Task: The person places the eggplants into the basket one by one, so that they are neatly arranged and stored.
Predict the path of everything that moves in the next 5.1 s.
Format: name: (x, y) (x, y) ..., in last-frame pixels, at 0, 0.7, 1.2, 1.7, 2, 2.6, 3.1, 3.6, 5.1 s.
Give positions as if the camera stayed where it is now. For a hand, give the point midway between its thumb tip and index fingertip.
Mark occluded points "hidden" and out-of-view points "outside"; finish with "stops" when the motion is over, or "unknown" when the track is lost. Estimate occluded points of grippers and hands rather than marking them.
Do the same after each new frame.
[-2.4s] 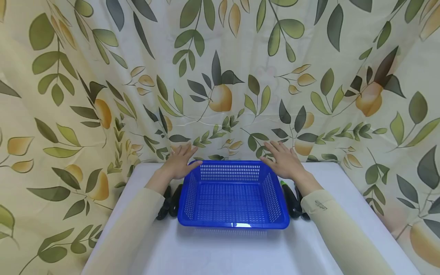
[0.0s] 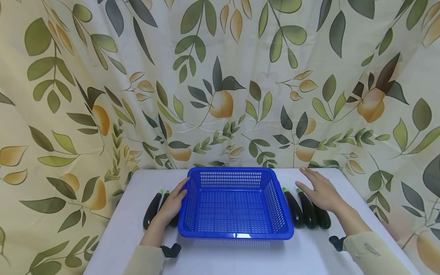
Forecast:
dark purple eggplant with green stem: (321, 214) (321, 214) (321, 214) (321, 214) (321, 214) (318, 209) (318, 209) (321, 207) (309, 194)
right hand: (305, 175) (310, 181) (318, 190) (324, 195) (324, 198) (324, 200) (325, 199) (326, 197) (311, 186)

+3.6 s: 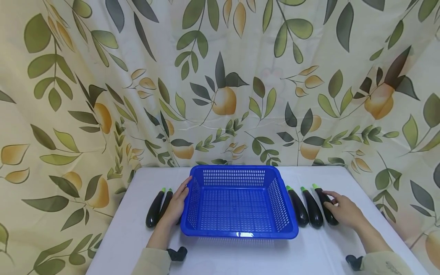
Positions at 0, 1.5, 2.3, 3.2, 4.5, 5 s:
dark purple eggplant with green stem: (327, 206) (314, 193) (301, 186) (292, 185) (278, 189) (274, 191)
right hand: (332, 196) (316, 185) (303, 178) (293, 177) (279, 180) (276, 182)

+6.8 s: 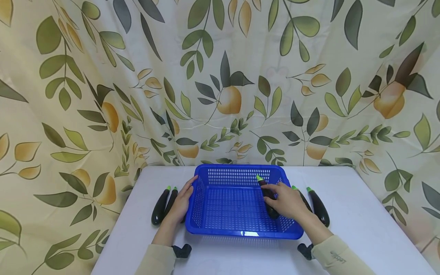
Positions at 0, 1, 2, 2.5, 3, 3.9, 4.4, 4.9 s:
dark purple eggplant with green stem: (269, 199) (267, 204) (268, 207) (269, 208) stops
right hand: (271, 193) (269, 199) (271, 201) (271, 202) (272, 202) (270, 199) (270, 195) (273, 189)

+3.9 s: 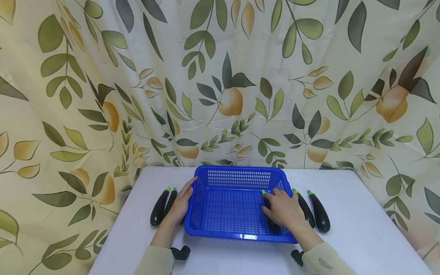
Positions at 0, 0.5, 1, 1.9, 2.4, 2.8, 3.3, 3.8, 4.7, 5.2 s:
right hand: (270, 201) (270, 197) (274, 192) (290, 185) (299, 186) (306, 188) (315, 194) (320, 198) (322, 204) (323, 204)

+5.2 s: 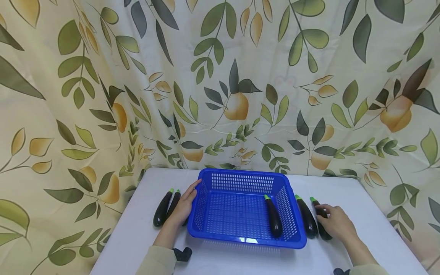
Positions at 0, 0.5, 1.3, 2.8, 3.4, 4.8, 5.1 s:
dark purple eggplant with green stem: (322, 218) (322, 219) (323, 215) (312, 202) (307, 200) (294, 199) (290, 200)
right hand: (325, 211) (326, 211) (327, 206) (314, 195) (308, 193) (295, 192) (292, 192)

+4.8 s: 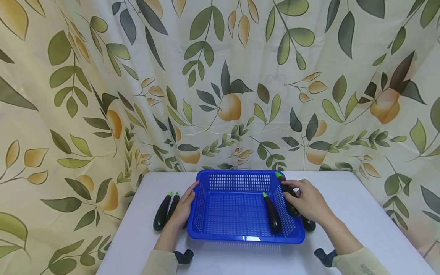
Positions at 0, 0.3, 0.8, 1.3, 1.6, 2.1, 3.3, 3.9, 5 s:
dark purple eggplant with green stem: (289, 195) (286, 196) (281, 197) (276, 198) (272, 199) (267, 202) (261, 207) (260, 208) (258, 211)
right hand: (291, 188) (288, 189) (282, 189) (278, 192) (275, 194) (271, 197) (264, 202) (263, 203) (261, 207)

